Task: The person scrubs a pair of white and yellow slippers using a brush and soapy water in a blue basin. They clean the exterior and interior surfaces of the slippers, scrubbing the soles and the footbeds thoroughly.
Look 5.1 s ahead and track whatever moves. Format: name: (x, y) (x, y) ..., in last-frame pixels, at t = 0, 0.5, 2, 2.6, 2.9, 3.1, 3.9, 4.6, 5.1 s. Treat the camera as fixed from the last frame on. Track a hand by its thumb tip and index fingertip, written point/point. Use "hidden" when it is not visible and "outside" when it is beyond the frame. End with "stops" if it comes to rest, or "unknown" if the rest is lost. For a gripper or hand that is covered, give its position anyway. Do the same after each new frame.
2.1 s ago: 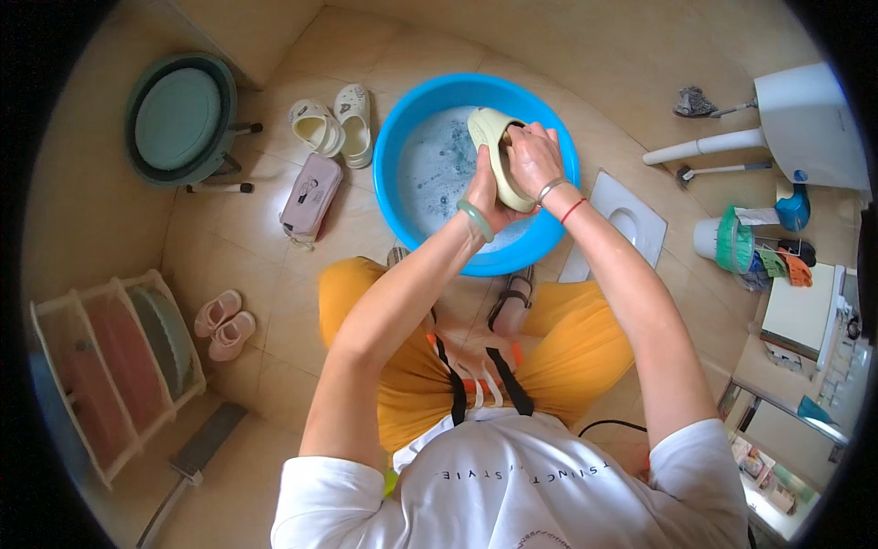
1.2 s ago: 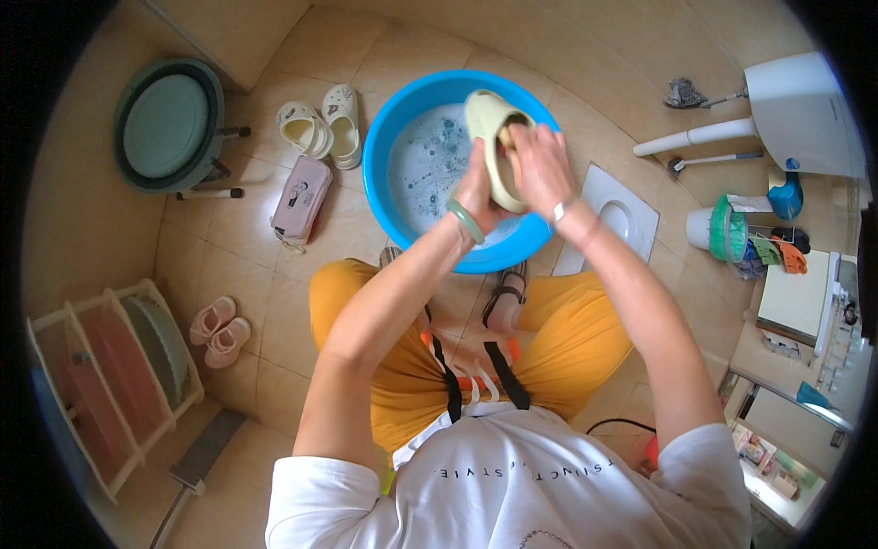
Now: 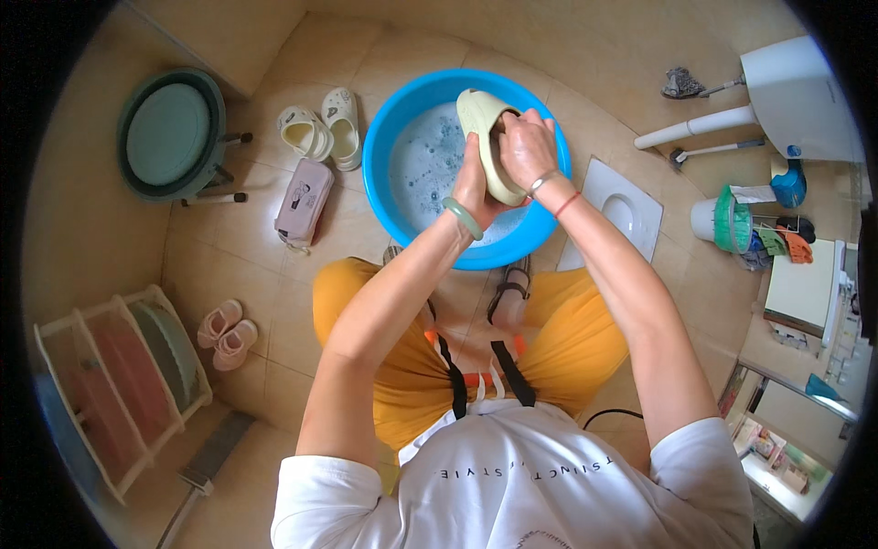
pale yellow slide slipper: (490, 144) (484, 142) (487, 153) (488, 154) (470, 150) (491, 157) (468, 145) (486, 156) (463, 113)
wooden scrub brush with red bristles: (501, 128) (496, 125) (502, 136) (502, 139) (486, 161) (504, 144) (486, 170) (500, 139) (501, 155)
left hand: (471, 133)/(508, 138) (467, 130)/(508, 135) (472, 140)/(508, 145) (473, 142)/(509, 146) (457, 142)/(496, 148) (473, 142)/(513, 152) (451, 138)/(490, 144) (474, 142)/(510, 149) (446, 113)/(473, 115)
right hand: (504, 139)/(502, 133) (500, 135)/(500, 129) (506, 148)/(505, 139) (502, 150)/(502, 143) (502, 177)/(504, 162) (506, 154)/(507, 143) (498, 194)/(500, 167) (502, 147)/(502, 136) (513, 190)/(515, 156)

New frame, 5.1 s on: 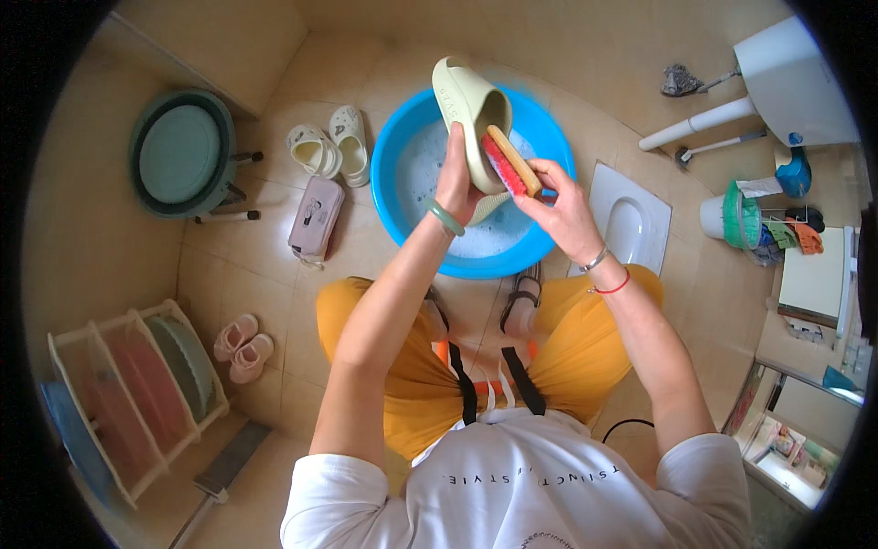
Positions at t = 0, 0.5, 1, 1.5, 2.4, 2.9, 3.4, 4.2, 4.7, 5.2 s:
pale yellow slide slipper: (472, 122) (553, 117) (523, 184) (497, 211) (503, 219) (508, 218) (496, 214) (497, 208) (486, 203) (491, 258)
wooden scrub brush with red bristles: (510, 162) (578, 188) (594, 160) (545, 152) (523, 161) (515, 138) (514, 174) (504, 144) (560, 162) (530, 219)
left hand: (454, 123)/(482, 124) (530, 180)/(477, 94) (504, 161)/(474, 102) (452, 123)/(509, 132) (461, 137)/(509, 146) (462, 135)/(510, 142) (449, 129)/(505, 139) (443, 126)/(502, 133) (442, 124)/(501, 128) (497, 155)/(546, 171)
right hand: (522, 196)/(524, 163) (588, 163)/(564, 147) (590, 201)/(560, 130) (530, 183)/(522, 129) (510, 174)/(511, 138) (503, 157)/(503, 125) (506, 195)/(501, 157) (494, 164)/(492, 130) (547, 181)/(541, 134) (551, 241)/(515, 239)

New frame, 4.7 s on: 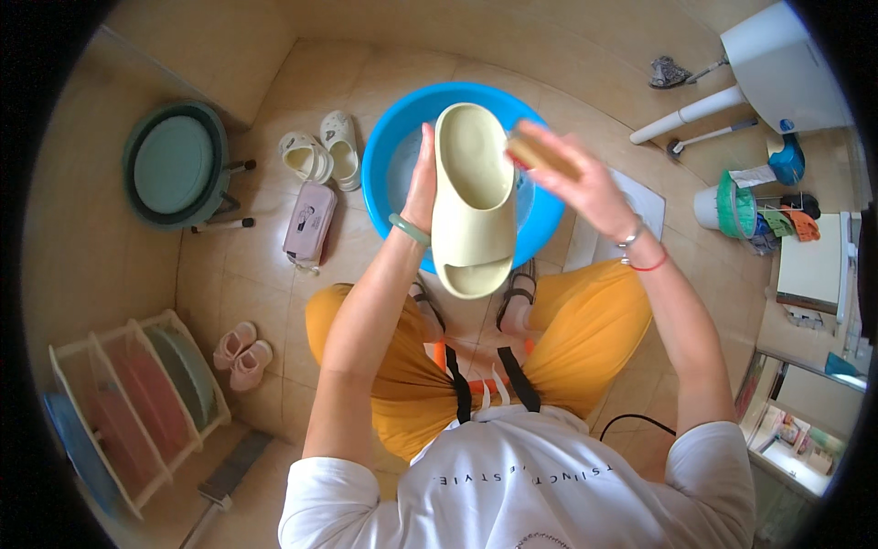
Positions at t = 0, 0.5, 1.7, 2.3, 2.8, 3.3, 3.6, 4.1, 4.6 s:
pale yellow slide slipper: (473, 202) (479, 256) (483, 253) (502, 216) (489, 213) (492, 196) (481, 224) (489, 198) (484, 214)
wooden scrub brush with red bristles: (543, 158) (516, 215) (509, 263) (561, 152) (492, 134) (536, 160) (483, 142) (492, 104) (505, 169)
left hand: (427, 125)/(485, 127) (481, 154)/(531, 167) (498, 162)/(535, 183) (527, 198)/(510, 136) (511, 194)/(494, 148) (515, 193)/(496, 127) (510, 179)/(507, 154) (491, 181)/(487, 139) (439, 118)/(498, 125)
right hand: (531, 177)/(523, 130) (538, 236)/(501, 236) (527, 276)/(509, 277) (552, 172)/(552, 119) (486, 137)/(485, 118) (521, 182)/(527, 137) (471, 165)/(472, 128) (488, 101)/(496, 89) (507, 200)/(484, 168)

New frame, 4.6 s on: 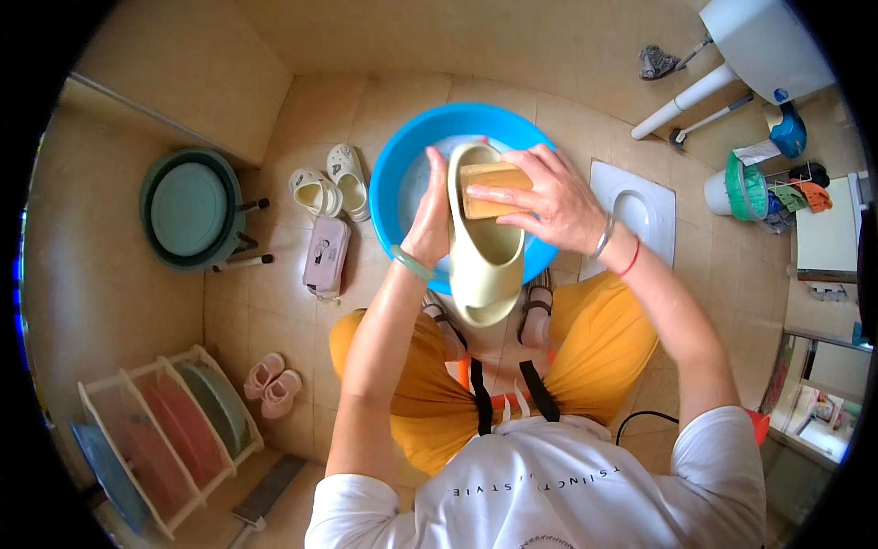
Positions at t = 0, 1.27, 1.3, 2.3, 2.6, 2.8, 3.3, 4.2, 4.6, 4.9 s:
pale yellow slide slipper: (484, 236) (488, 236) (488, 235) (483, 229) (478, 223) (483, 224) (496, 219) (493, 180) (492, 196) (496, 201)
wooden scrub brush with red bristles: (497, 191) (493, 173) (494, 175) (496, 147) (532, 195) (535, 185) (543, 176) (496, 110) (505, 136) (513, 137)
left hand: (428, 148)/(488, 146) (426, 147)/(476, 137) (426, 147)/(474, 136) (425, 145)/(475, 139) (410, 143)/(463, 134) (419, 144)/(458, 142) (408, 151)/(445, 146) (468, 163)/(475, 177) (476, 179)/(488, 183) (476, 182)/(489, 188)
right hand: (504, 221)/(474, 194) (492, 206)/(473, 165) (494, 209)/(477, 168) (494, 160)/(489, 128) (533, 196)/(519, 166) (527, 211)/(518, 171) (537, 197)/(528, 165) (491, 128)/(493, 94) (501, 149)/(504, 116) (499, 154)/(502, 124)

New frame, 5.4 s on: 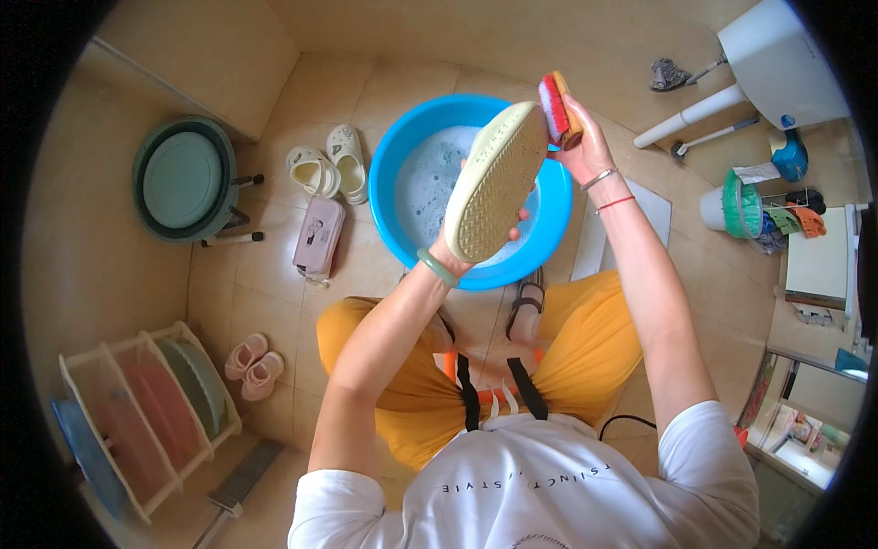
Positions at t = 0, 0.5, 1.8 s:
pale yellow slide slipper: (495, 183) (518, 195) (498, 211)
wooden scrub brush with red bristles: (558, 110) (525, 95) (485, 139)
left hand: (474, 168)/(518, 164) (502, 158)/(519, 167) (446, 148)/(485, 145)
right hand: (566, 96)/(550, 90) (513, 97)/(523, 71) (477, 158)/(481, 125)

